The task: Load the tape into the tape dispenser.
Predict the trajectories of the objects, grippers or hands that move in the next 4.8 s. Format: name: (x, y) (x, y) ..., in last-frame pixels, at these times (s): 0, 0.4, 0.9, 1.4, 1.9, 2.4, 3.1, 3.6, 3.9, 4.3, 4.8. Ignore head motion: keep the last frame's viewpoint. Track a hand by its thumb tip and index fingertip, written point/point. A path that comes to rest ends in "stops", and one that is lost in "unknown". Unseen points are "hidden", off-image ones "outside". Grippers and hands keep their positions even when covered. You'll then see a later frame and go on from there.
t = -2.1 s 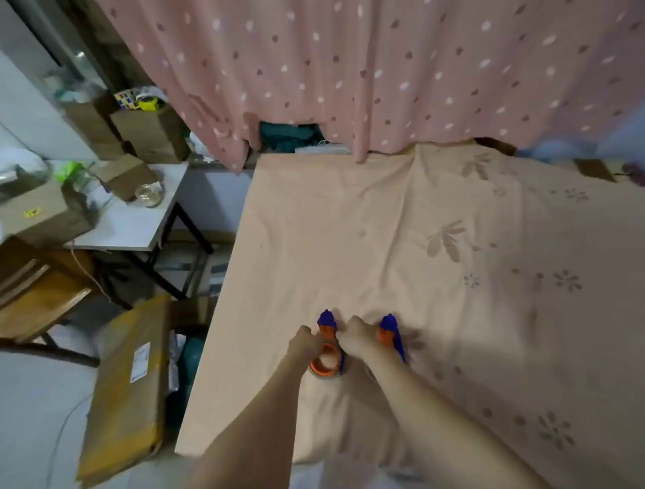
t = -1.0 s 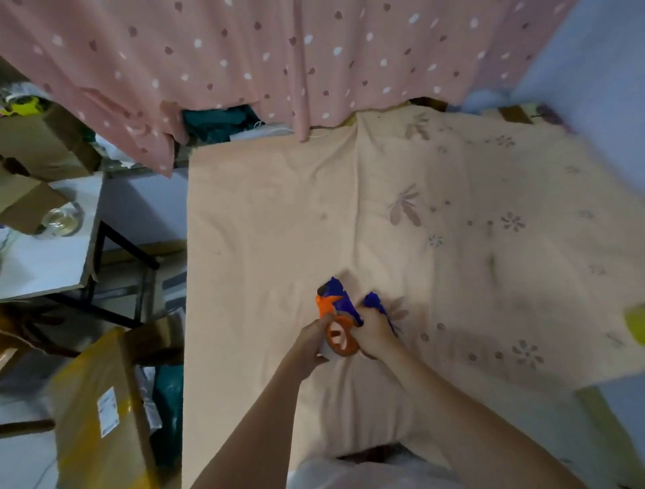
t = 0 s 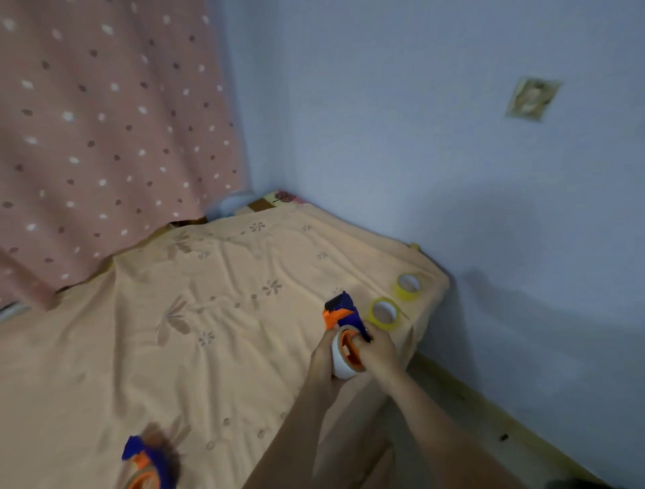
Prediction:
blue and orange tape dispenser: (346, 331) (378, 283) (371, 247) (347, 232) (340, 238) (341, 244) (325, 243) (306, 272) (307, 280) (310, 283) (320, 274)
white tape roll: (346, 353) (383, 298) (378, 253) (361, 231) (354, 236) (354, 243) (344, 241) (346, 240) (345, 268) (344, 272) (353, 271)
left hand: (338, 327)/(352, 332) (377, 281)/(379, 283) (369, 253)/(370, 256) (347, 232)/(345, 238) (340, 238)/(338, 246) (345, 239)/(340, 253) (323, 249)/(333, 246) (299, 275)/(299, 272) (302, 284)/(301, 280) (304, 287)/(306, 285) (312, 279)/(315, 276)
right hand: (352, 333)/(346, 327) (385, 282)/(380, 281) (372, 241)/(373, 246) (350, 226)/(348, 225) (345, 229)/(340, 228) (345, 228)/(341, 226) (343, 258)/(325, 237) (344, 261)/(336, 238) (347, 291)/(335, 268) (343, 294)/(334, 272) (375, 322)/(363, 298)

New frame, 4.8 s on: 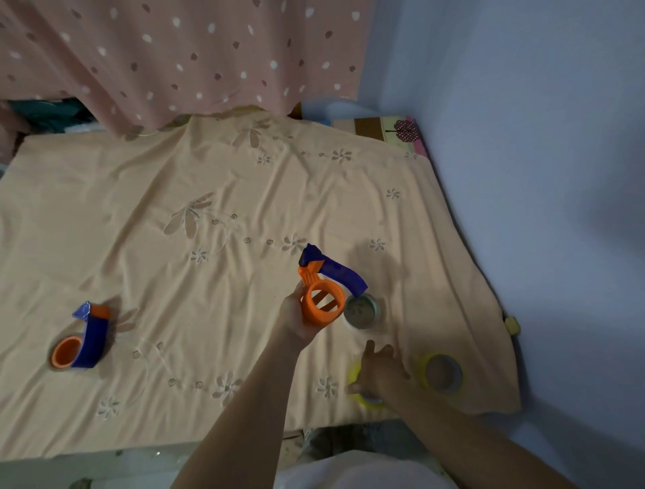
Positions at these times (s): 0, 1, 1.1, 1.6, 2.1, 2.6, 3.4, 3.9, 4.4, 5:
blue and orange tape dispenser: (324, 284) (316, 286) (315, 285) (311, 276) (326, 251) (352, 241) (351, 232) (352, 232) (349, 245) (293, 280)
yellow tape roll: (369, 384) (368, 382) (368, 380) (367, 300) (358, 283) (350, 281) (346, 266) (350, 265) (344, 278) (296, 308)
left hand: (306, 286)/(319, 282) (299, 288)/(312, 284) (299, 287)/(312, 284) (298, 270)/(300, 250) (313, 251)/(325, 235) (361, 277)/(356, 243) (360, 280)/(344, 242) (363, 253)/(340, 239) (352, 265)/(342, 252) (295, 293)/(281, 285)
right hand: (345, 389)/(368, 342) (363, 406)/(361, 349) (359, 404)/(362, 347) (366, 302)/(374, 272) (363, 310)/(366, 252) (349, 312)/(352, 250) (358, 269)/(358, 255) (358, 255)/(358, 254) (368, 281)/(361, 266) (308, 296)/(308, 288)

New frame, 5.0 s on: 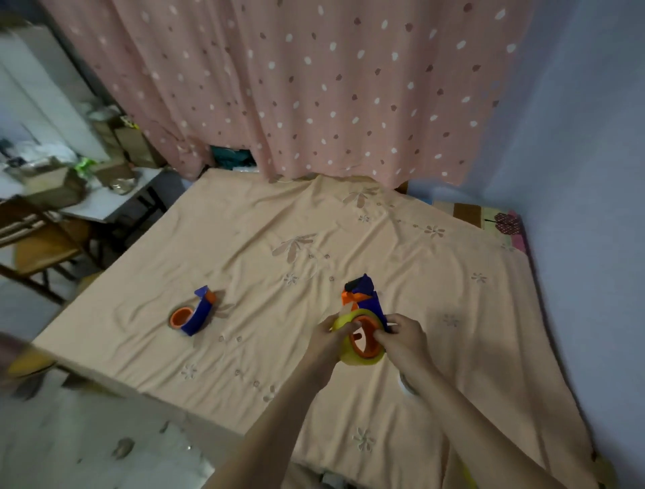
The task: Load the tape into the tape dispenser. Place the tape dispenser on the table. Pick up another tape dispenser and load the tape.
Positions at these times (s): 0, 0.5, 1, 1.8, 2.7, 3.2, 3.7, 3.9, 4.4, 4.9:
blue and orange tape dispenser: (363, 315) (273, 313) (210, 299) (186, 304) (167, 300) (156, 303) stops
blue and orange tape dispenser: (195, 313) (195, 313) (195, 313) (195, 313) (195, 313) (195, 313) (193, 312) (193, 308) (218, 309) (306, 398)
white tape roll: (181, 319) (181, 319) (181, 319) (181, 319) (181, 319) (181, 319) (180, 318) (179, 316) (195, 317) (278, 409)
yellow tape roll: (359, 338) (268, 335) (191, 316) (162, 318) (145, 305) (136, 304) (135, 303) (135, 303) (135, 303) hidden
left hand: (363, 322)/(352, 315) (267, 322)/(265, 322) (186, 302)/(192, 301) (148, 308)/(158, 310) (128, 300)/(134, 300) (126, 295)/(126, 290) (171, 309)/(178, 311) (171, 302)/(172, 304) (201, 298)/(214, 297) (286, 391)/(309, 397)
right hand: (372, 331)/(374, 325) (274, 320)/(281, 316) (194, 307)/(207, 302) (169, 313)/(178, 309) (149, 298)/(164, 296) (156, 294)/(161, 295) (191, 315)/(188, 319) (188, 313)/(191, 318) (208, 311)/(205, 315) (294, 406)/(292, 412)

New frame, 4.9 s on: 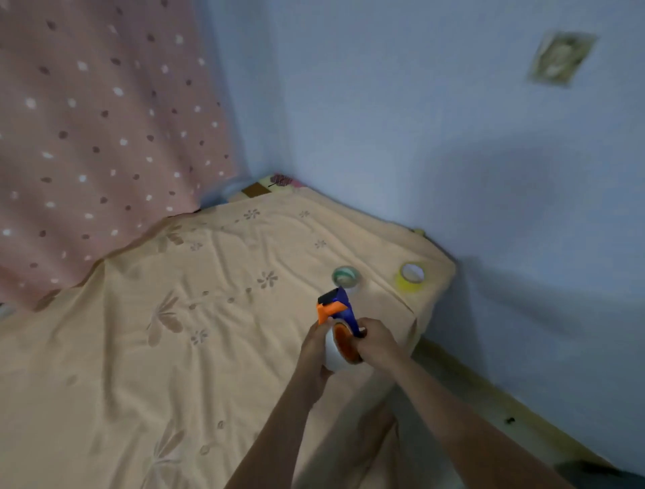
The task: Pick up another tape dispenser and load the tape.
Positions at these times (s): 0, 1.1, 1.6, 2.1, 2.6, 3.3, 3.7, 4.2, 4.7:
blue and orange tape dispenser: (341, 325) (371, 241) (364, 225) (367, 225) (361, 216) (335, 244) (339, 249) stops
white tape roll: (340, 347) (372, 255) (369, 237) (375, 237) (369, 233) (375, 228) (375, 259) (381, 254) (381, 254)
yellow tape roll: (409, 276) (409, 276) (409, 276) (409, 276) (409, 276) (409, 276) (409, 276) (410, 278) (397, 262)
left hand: (338, 318)/(341, 322) (370, 244)/(365, 249) (363, 227)/(363, 233) (374, 226)/(370, 231) (358, 224)/(369, 221) (325, 244)/(324, 246) (333, 250)/(330, 250) (338, 245)/(331, 245) (339, 246)/(327, 248)
right hand: (345, 329)/(347, 334) (377, 240)/(377, 241) (372, 222)/(368, 224) (379, 209)/(375, 210) (376, 242)/(355, 217) (375, 235)/(370, 216) (377, 264)/(368, 246) (396, 277)/(398, 250) (392, 265)/(393, 254)

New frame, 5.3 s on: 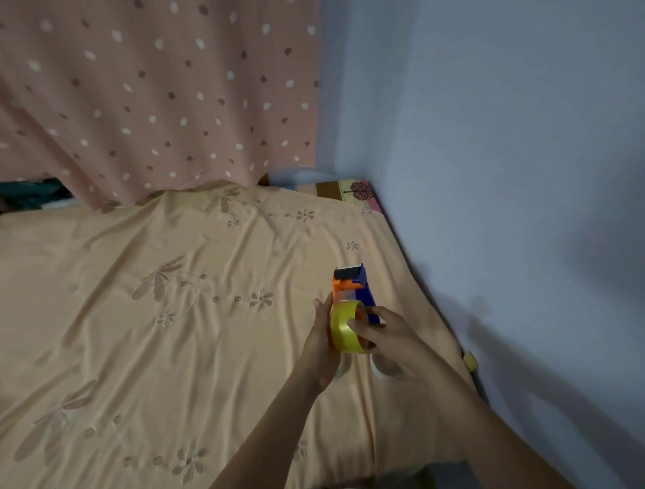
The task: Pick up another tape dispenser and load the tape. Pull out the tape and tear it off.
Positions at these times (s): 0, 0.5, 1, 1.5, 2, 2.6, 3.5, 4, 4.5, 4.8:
blue and orange tape dispenser: (353, 296) (346, 296) (327, 309) (281, 332) (182, 370) (71, 429) outside outside outside outside
yellow tape roll: (350, 327) (339, 319) (324, 332) (280, 357) (171, 399) (49, 469) outside outside outside outside
left hand: (324, 301)/(347, 294) (339, 324)/(341, 305) (327, 326)/(324, 317) (269, 347)/(281, 342) (167, 389)/(183, 375) (48, 459)/(76, 435) outside outside outside outside
right hand: (347, 321)/(357, 313) (358, 297)/(377, 282) (337, 327)/(330, 329) (292, 348)/(288, 346) (188, 389)/(185, 387) (84, 440)/(84, 448) outside outside outside outside

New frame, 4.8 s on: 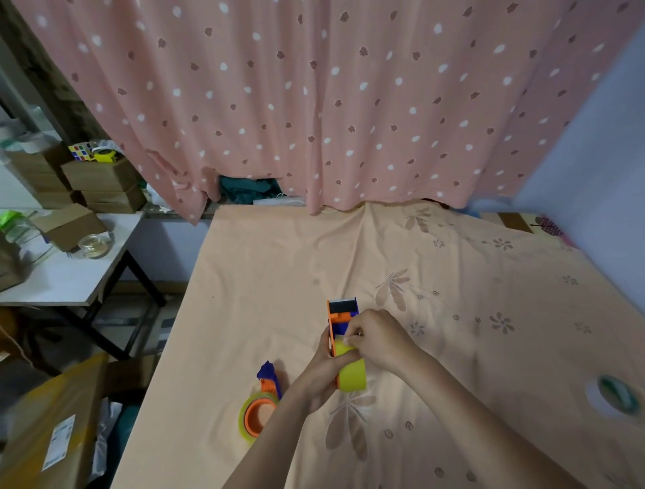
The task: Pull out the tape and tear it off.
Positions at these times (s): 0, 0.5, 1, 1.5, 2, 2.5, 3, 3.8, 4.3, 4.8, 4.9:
blue and orange tape dispenser: (343, 332) (351, 338) (352, 341) (353, 348) (366, 347) (358, 344) (361, 342) (367, 347) stops
yellow tape roll: (351, 366) (352, 372) (353, 371) (351, 378) (366, 377) (357, 372) (359, 371) (362, 375) (358, 377) (354, 375) (353, 374)
left hand: (367, 355)/(354, 325) (371, 357)/(352, 335) (367, 372)/(348, 335) (365, 390)/(352, 345) (379, 355)/(367, 343) (373, 362)/(359, 342) (372, 363)/(359, 338) (376, 379)/(365, 341) (370, 383)/(369, 347) (366, 380)/(369, 349) (364, 380)/(369, 350)
right hand: (350, 338)/(347, 344) (358, 344)/(356, 351) (361, 329)/(363, 335) (362, 333)/(370, 336) (375, 329)/(375, 331) (368, 326)/(373, 328) (389, 314)/(383, 317) (376, 292)/(376, 298) (387, 299)/(388, 301) stops

